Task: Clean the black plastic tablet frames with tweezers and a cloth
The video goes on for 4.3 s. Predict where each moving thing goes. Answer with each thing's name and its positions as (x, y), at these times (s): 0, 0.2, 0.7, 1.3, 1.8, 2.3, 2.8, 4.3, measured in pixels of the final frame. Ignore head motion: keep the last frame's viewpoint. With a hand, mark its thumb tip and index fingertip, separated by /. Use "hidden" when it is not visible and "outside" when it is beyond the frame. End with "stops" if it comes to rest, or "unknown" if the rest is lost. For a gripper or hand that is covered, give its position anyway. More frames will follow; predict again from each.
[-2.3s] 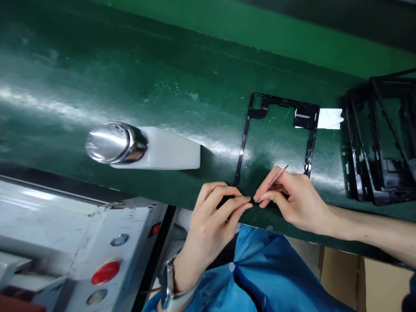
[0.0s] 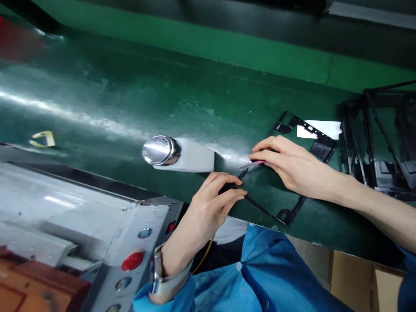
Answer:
black plastic tablet frame: (287, 170) (286, 172) (273, 234) (277, 238) (271, 238) (272, 237) (266, 240) (253, 242)
pink metal tweezers: (254, 164) (248, 167) (261, 181) (265, 203) (261, 206) stops
left hand: (239, 193)/(247, 194) (235, 192)/(240, 191) (224, 194)/(226, 190) (232, 187)/(235, 187) (227, 192)/(230, 193) (227, 189)/(234, 193) (201, 197)/(208, 202) (196, 221)/(202, 217)
right hand: (269, 162)/(250, 162) (253, 163)/(248, 163) (260, 181)/(267, 184) (260, 189)/(264, 195) (263, 190)/(252, 182) (264, 192)/(252, 187) (267, 190)/(252, 185) (266, 189)/(253, 185)

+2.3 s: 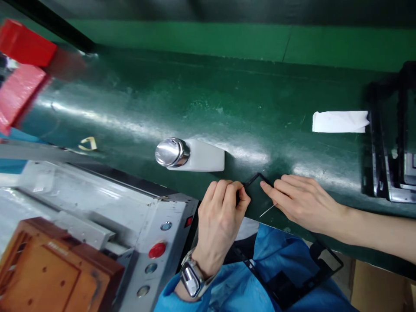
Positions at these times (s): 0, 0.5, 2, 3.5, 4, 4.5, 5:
black plastic tablet frame: (283, 243) (279, 245) (272, 243) (270, 239) stops
left hand: (238, 188)/(244, 192) (211, 197)/(218, 202) (208, 218)/(214, 214) (211, 217)/(222, 208) (215, 213)/(222, 205) (211, 214)/(220, 206) (211, 214)/(221, 205)

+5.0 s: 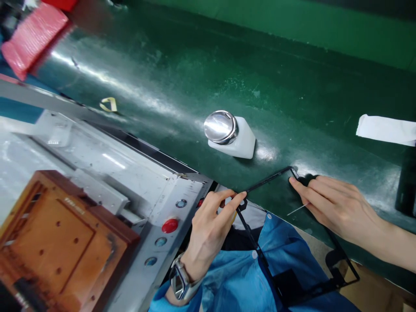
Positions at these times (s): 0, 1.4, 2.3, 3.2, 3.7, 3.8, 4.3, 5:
black plastic tablet frame: (295, 238) (294, 238) (294, 240) (300, 244) (287, 212) (289, 217) (308, 218) (326, 218)
pink metal tweezers: (299, 209) (299, 209) (299, 209) (299, 203) (310, 171) (314, 172) (317, 173) (375, 150)
left hand: (230, 201)/(243, 194) (227, 203)/(244, 197) (227, 202)/(241, 195) (253, 189)/(251, 188) (235, 205)/(228, 210) (238, 210)/(230, 216) (239, 199)/(244, 201) (273, 195)/(275, 194)
right hand: (305, 190)/(293, 180) (306, 190)/(292, 181) (306, 190)/(292, 181) (301, 191)/(293, 178) (314, 191)/(315, 175) (317, 188)/(319, 177) (321, 174)/(318, 178) (369, 144)/(365, 162)

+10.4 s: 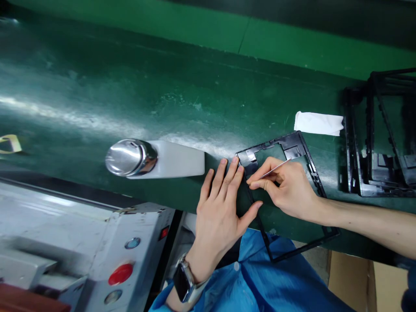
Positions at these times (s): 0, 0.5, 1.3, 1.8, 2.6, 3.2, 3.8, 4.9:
black plastic tablet frame: (288, 198) (288, 198) (288, 197) (288, 198) (288, 198) (263, 232) stops
pink metal tweezers: (271, 172) (271, 172) (271, 172) (271, 172) (269, 172) (263, 173) (260, 182) (261, 185)
left hand: (259, 199)/(245, 165) (259, 199)/(245, 166) (258, 199)/(245, 166) (258, 199)/(244, 167) (257, 198)/(244, 167) (237, 196)/(240, 189) (237, 187)/(241, 192) (227, 191)/(232, 199)
right hand: (253, 180)/(250, 187) (253, 181)/(253, 189) (254, 181)/(253, 188) (255, 182)/(253, 189) (253, 183)/(254, 189) (264, 168)/(256, 173) (269, 167)/(258, 176) (270, 167)/(258, 176)

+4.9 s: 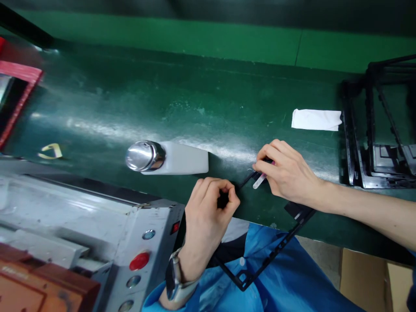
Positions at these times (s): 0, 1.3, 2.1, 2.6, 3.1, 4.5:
left hand: (228, 186)/(233, 193) (238, 186)/(239, 187) (235, 194)/(239, 192) (234, 195)/(240, 190) (234, 192)/(238, 195) (232, 196)/(240, 190)

